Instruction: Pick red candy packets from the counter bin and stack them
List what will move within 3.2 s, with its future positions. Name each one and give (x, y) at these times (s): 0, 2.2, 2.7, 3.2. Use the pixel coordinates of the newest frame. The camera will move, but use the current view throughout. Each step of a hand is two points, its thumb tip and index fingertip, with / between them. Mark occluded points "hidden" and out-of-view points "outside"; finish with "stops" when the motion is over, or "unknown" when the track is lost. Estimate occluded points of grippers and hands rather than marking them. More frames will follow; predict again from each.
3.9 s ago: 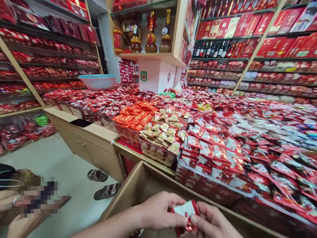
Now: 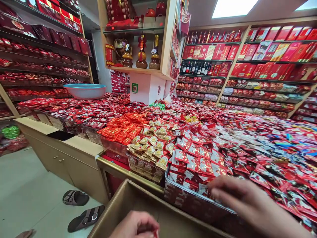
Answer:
right hand: (211, 184)/(206, 184) (206, 144)/(209, 144) (215, 158)/(213, 156) outside/(189, 227)

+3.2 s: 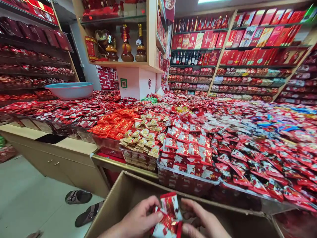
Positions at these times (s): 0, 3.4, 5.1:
bunch of red and white candy packets: (168, 217) (139, 207) (150, 209)
red and white candy packet: hidden (183, 124) (210, 128)
left hand: (163, 214)/(161, 214) (142, 205)/(142, 186) (150, 201)/(150, 187)
right hand: (184, 228)/(178, 202) (183, 123)/(183, 124) (215, 138)/(213, 137)

